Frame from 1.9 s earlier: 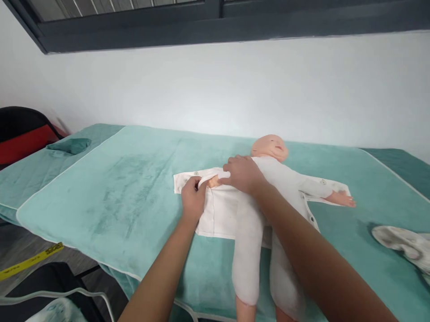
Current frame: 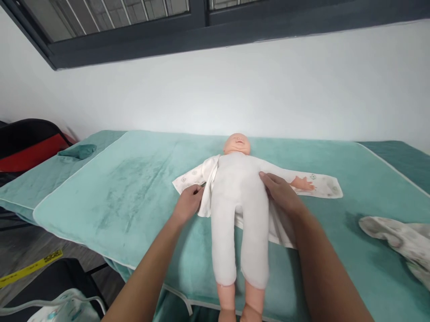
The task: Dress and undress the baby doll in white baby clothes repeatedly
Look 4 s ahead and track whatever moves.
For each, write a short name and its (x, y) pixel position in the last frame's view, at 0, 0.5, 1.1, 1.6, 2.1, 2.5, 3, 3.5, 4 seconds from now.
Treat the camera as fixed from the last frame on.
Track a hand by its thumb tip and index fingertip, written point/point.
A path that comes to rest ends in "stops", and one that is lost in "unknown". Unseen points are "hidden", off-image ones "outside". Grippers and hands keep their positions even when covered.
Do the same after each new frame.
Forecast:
baby doll: (239, 190) (233, 190) (239, 195) (240, 195) (240, 197) (227, 198) (225, 199) (224, 196) (230, 199)
white patterned baby shirt: (208, 186) (207, 182) (234, 187) (231, 192) (236, 199) (281, 203) (272, 207) (282, 199) (256, 182)
left hand: (204, 189)/(203, 197) (198, 186)/(196, 191) (213, 214)/(217, 205) (201, 230)/(206, 232) (251, 157)/(253, 155) (277, 172)/(279, 168) (262, 164)/(270, 164) (265, 169)/(267, 159) (243, 153)/(249, 154)
right hand: (258, 174)/(262, 188) (254, 183)/(262, 193) (255, 179)/(264, 190) (255, 179)/(265, 191) (256, 179)/(264, 189) (260, 192)/(249, 177) (279, 180)/(284, 184) (303, 167)/(284, 165) (273, 211)/(254, 187)

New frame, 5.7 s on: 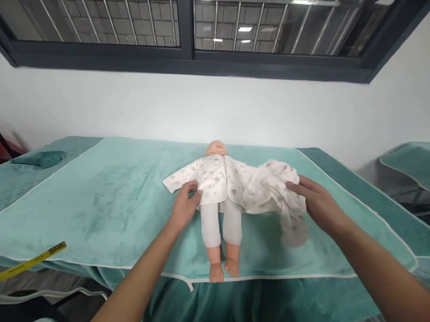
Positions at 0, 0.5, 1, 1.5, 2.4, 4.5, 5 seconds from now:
white patterned baby shirt: (220, 179) (226, 168) stops
white patterned baby pants: (275, 192) (238, 216) (237, 217) (243, 228) (239, 203) hidden (224, 276)
left hand: (201, 192)/(201, 185) (181, 193)/(183, 184) (182, 191)/(186, 184) (235, 208)/(249, 188) (236, 171)/(235, 177) unknown
right hand: (288, 182)/(286, 184) (251, 201)/(249, 185) (247, 205)/(240, 194) (254, 216)/(250, 219) (248, 172)/(246, 173) unknown

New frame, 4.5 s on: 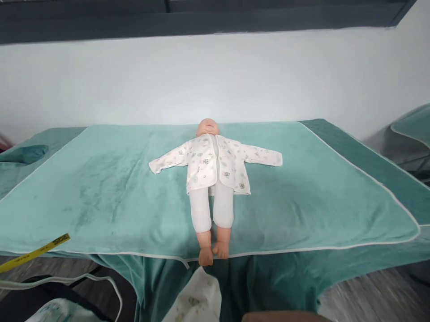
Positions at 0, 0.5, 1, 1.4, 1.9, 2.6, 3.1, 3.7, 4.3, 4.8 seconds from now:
white patterned baby pants: hidden (208, 264) (219, 238) (216, 211) (214, 201) (209, 206) (205, 209) (216, 209) (227, 244) (216, 244)

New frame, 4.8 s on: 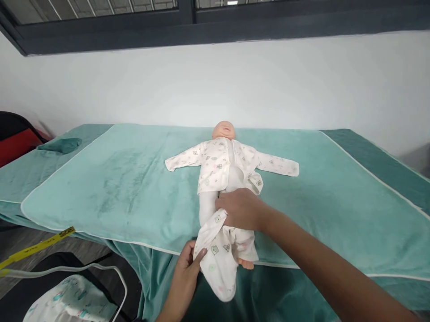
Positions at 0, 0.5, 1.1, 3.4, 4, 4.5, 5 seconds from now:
baby doll: (226, 174) (226, 175) (226, 173) (226, 159) stops
white patterned baby pants: (223, 249) (213, 237) (214, 227) (220, 197) (224, 195) (223, 194) (224, 189)
left hand: (207, 249)/(207, 250) (194, 223)/(196, 222) (200, 216)/(203, 208) (204, 163)/(204, 160) (213, 189)/(206, 178) (216, 228)/(220, 212) (208, 200)/(214, 198)
right hand: (224, 217)/(228, 216) (227, 212)/(227, 213) (229, 201)/(223, 199) (244, 157)/(241, 150) (241, 177)/(241, 174) stops

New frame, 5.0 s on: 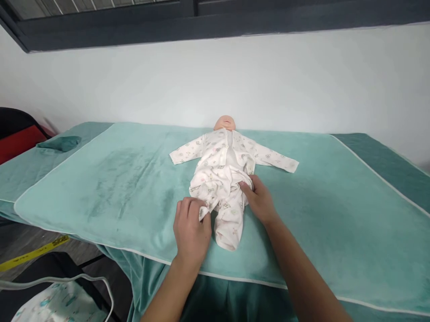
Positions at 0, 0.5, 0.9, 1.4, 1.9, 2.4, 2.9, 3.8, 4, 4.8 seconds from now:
left hand: (202, 212)/(208, 210) (204, 226)/(202, 228) (199, 216)/(198, 220) (204, 207)/(200, 214) (197, 191)/(197, 195) (196, 175)/(195, 180) (199, 198)/(196, 207) (193, 164)/(197, 161) (218, 162)/(215, 151) (180, 162)/(180, 157)
right hand: (241, 183)/(242, 184) (216, 218)/(221, 223) (213, 220)/(216, 227) (219, 198)/(220, 204) (224, 194)/(226, 197) (222, 197)/(223, 201) (223, 192)/(223, 196) (242, 161)/(241, 161) (235, 161)/(238, 155) (259, 167)/(258, 166)

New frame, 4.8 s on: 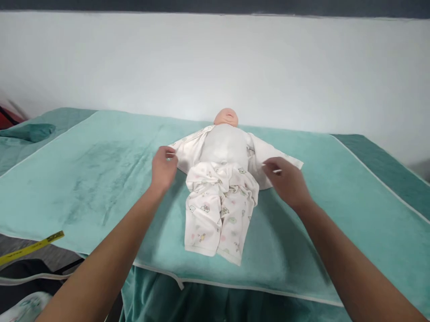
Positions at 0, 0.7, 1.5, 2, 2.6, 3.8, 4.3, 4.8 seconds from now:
baby doll: (225, 159) (225, 159) (225, 159) (225, 159) (227, 152) (225, 153) (227, 149) (227, 149)
white patterned baby shirt: (225, 150) (187, 145) stops
white patterned baby pants: (220, 207) (219, 220) (222, 200) (222, 203) (223, 204) (222, 206) (225, 198) (225, 203)
left hand: (176, 160)/(176, 155) (212, 195)/(205, 202) (209, 145)/(206, 144) (206, 153)/(205, 156) (204, 166)/(205, 159) (206, 158)/(200, 157) (205, 150)/(209, 145) (208, 139)/(210, 139)
right hand: (265, 169)/(264, 168) (241, 193)/(250, 195) (243, 148)/(238, 146) (242, 152)/(248, 156) (250, 163)/(250, 157) (243, 158)/(249, 151) (248, 147)/(246, 146) (245, 139)/(246, 143)

